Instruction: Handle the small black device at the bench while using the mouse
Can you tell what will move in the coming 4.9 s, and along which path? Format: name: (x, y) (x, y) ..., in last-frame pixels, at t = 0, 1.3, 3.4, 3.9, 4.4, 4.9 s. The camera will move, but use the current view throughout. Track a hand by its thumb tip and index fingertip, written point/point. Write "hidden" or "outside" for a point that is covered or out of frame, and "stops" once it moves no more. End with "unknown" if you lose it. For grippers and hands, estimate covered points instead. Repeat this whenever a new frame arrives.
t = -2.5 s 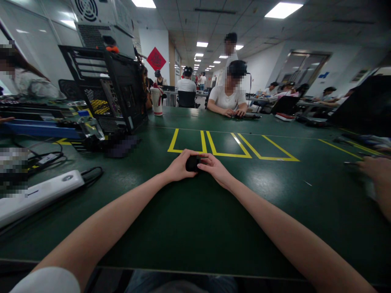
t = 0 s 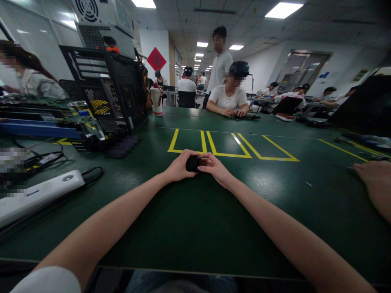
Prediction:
black computer mouse: (192, 164) (192, 163) hidden hidden (58, 220) (179, 164)
right hand: (200, 168)/(200, 158) (199, 172)/(198, 160) (298, 222)/(301, 209) (291, 224)/(292, 211) (273, 224)/(272, 212) (194, 172)/(192, 166)

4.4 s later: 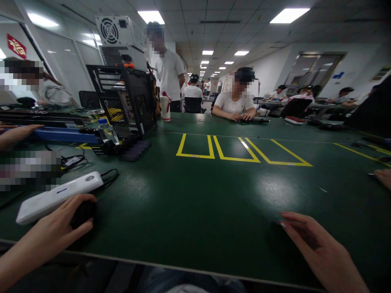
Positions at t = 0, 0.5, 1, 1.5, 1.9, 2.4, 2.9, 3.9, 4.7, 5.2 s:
black computer mouse: (84, 214) (188, 167) (195, 163) stops
left hand: (100, 212)/(103, 198) (192, 175)/(192, 164) (201, 174)/(202, 155) stops
right hand: (283, 228)/(282, 217) (202, 175)/(200, 169) (201, 164)/(200, 159) (203, 169)/(202, 161) stops

